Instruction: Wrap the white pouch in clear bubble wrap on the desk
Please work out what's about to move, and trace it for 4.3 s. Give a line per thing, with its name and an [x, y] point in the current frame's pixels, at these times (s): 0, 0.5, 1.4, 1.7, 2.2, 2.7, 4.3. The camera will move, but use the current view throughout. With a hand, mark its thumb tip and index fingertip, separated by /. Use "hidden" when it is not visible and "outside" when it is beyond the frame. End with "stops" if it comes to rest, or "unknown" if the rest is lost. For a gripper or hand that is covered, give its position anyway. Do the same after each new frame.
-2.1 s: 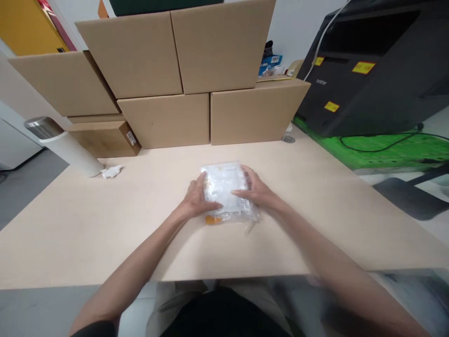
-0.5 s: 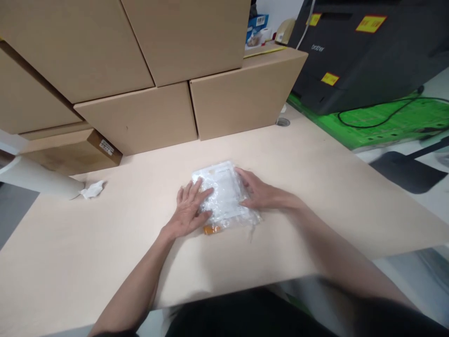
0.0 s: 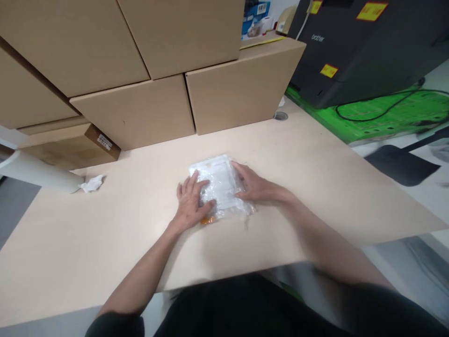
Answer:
white pouch with yellow circles: [217, 184] [216, 184] [218, 184] [193, 192] [176, 207] [181, 213] [158, 221]
clear bubble wrap sheet: [220, 190] [220, 189] [225, 192] [216, 188] [200, 191] [195, 191] [210, 188]
left hand: [212, 201]/[209, 184] [212, 208]/[207, 182] [213, 204]/[221, 193] [173, 198]/[179, 187] [166, 231]/[142, 220] [123, 251]/[91, 248] [141, 232]/[143, 239]
right hand: [233, 198]/[226, 162] [235, 201]/[228, 162] [234, 183]/[228, 170] [234, 184]/[230, 172] [234, 188]/[232, 182] [239, 184]/[240, 176] [257, 170]/[258, 165]

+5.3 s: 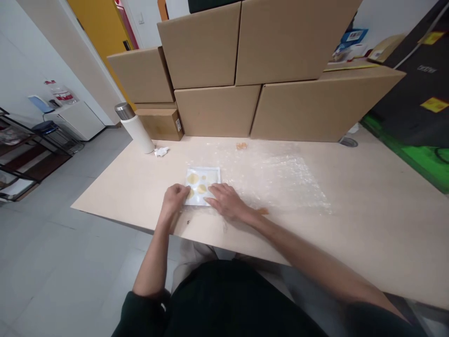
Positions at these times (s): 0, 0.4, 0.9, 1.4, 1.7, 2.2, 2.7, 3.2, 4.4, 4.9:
white pouch with yellow circles: [203, 185] [227, 184] [238, 180] [270, 176] [283, 174] [280, 170] [279, 198] [259, 186] [257, 182] [255, 183]
clear bubble wrap sheet: [254, 181] [263, 176] [264, 172] [278, 171] [282, 167] [279, 164] [280, 201] [259, 190] stops
left hand: [190, 187]/[185, 192] [217, 173]/[225, 175] [242, 189]/[239, 180] [260, 167]/[259, 160] [295, 191]/[294, 179] [292, 193]/[292, 181] [243, 159]/[261, 167] [244, 168]/[233, 162] [249, 199]/[240, 163] [247, 204]/[240, 164]
right hand: [206, 199]/[207, 194] [229, 180]/[222, 190] [248, 182]/[242, 186] [270, 172]/[259, 176] [317, 181]/[311, 178] [280, 153]/[285, 158] [297, 163]/[290, 163] [268, 168]/[270, 162] [252, 190]/[257, 164] [253, 198]/[258, 166]

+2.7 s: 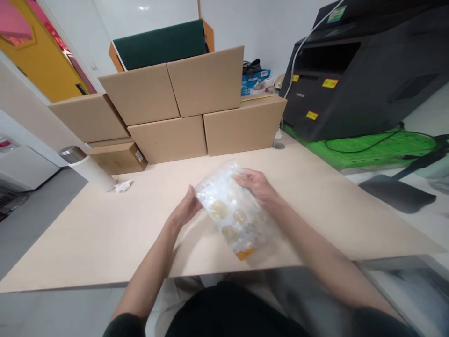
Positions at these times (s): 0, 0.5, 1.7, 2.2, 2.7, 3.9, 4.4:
white pouch with yellow circles: [229, 211] [220, 203] [218, 201] [219, 201] [222, 202] [217, 202] [214, 201]
clear bubble wrap sheet: [232, 213] [221, 205] [220, 204] [220, 204] [220, 205] [218, 204] [216, 203]
left hand: [192, 184]/[214, 185] [203, 188]/[196, 184] [215, 216]/[203, 183] [214, 221]/[203, 184] [214, 222]/[206, 185] [208, 221]/[202, 183] [204, 224]/[198, 183]
right hand: [234, 178]/[233, 178] [221, 184]/[225, 177] [215, 207]/[217, 181] [219, 214]/[219, 182] [209, 195]/[212, 178] [223, 217]/[222, 183] unknown

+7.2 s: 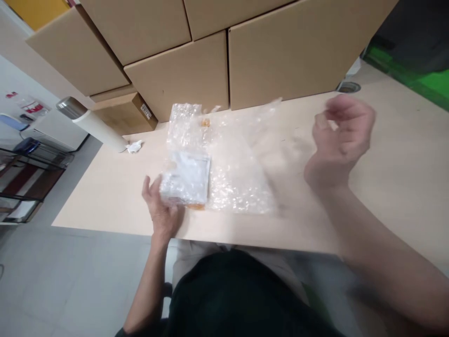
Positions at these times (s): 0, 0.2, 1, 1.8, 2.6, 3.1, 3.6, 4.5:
white pouch with yellow circles: [189, 179] [193, 178] [189, 179] [197, 180] [176, 187] [164, 192] [160, 194] [181, 178]
clear bubble wrap sheet: [219, 161] [221, 164] [210, 169] [213, 168] [218, 164] [217, 166] [208, 170] [216, 172]
left hand: [177, 196]/[161, 177] [184, 201]/[182, 184] [128, 209]/[102, 201] [182, 185]/[177, 189] unknown
right hand: [317, 122]/[321, 103] [257, 154]/[264, 135] [252, 161]/[258, 149] [254, 162]/[261, 149] [262, 157]/[268, 144] [166, 212]/[159, 198] [158, 213]/[158, 198] [181, 185]/[172, 177]

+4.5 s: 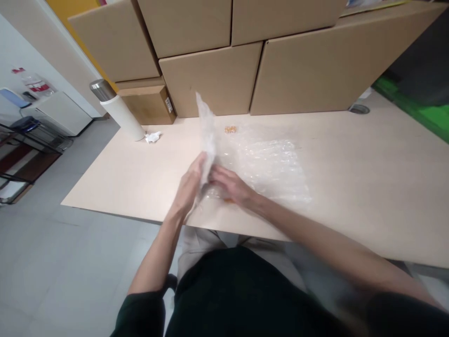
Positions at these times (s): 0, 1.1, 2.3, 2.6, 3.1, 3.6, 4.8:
white pouch with yellow circles: [208, 167] [253, 170] [273, 167] [278, 181] [260, 166] [259, 154] [256, 156]
clear bubble wrap sheet: [246, 164] [269, 157] [278, 151] [275, 156] [264, 168] [261, 158] [258, 160]
left hand: [200, 166]/[207, 154] [253, 158]/[253, 144] [285, 186]/[287, 172] [268, 143]/[265, 125] [247, 141]/[231, 136] [248, 140]/[235, 131] [244, 169]/[235, 134]
right hand: [209, 172]/[199, 166] [262, 157]/[242, 158] [279, 146]/[283, 140] [286, 151]/[280, 143] [276, 129]/[280, 135] [272, 131]/[278, 128] [266, 169]/[273, 138]

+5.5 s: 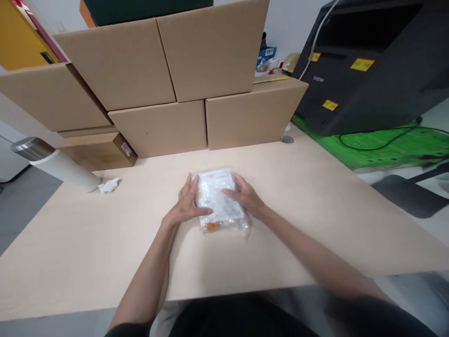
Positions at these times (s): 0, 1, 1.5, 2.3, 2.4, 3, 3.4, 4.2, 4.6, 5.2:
white pouch with yellow circles: [218, 198] [212, 199] [211, 200] [211, 200] [214, 199] [231, 193] [234, 197] [220, 189] [220, 207] [220, 207]
clear bubble wrap sheet: [220, 201] [214, 204] [214, 204] [214, 203] [215, 202] [232, 197] [236, 197] [238, 187] [241, 191] [234, 191]
left hand: [213, 212]/[198, 175] [203, 214]/[195, 178] [200, 220]/[194, 181] [198, 216]/[190, 180] [196, 207]/[185, 175] [234, 223]/[215, 179] [237, 233]/[219, 182] [216, 194]/[220, 187] [199, 229]/[165, 210] [179, 216]/[180, 211]

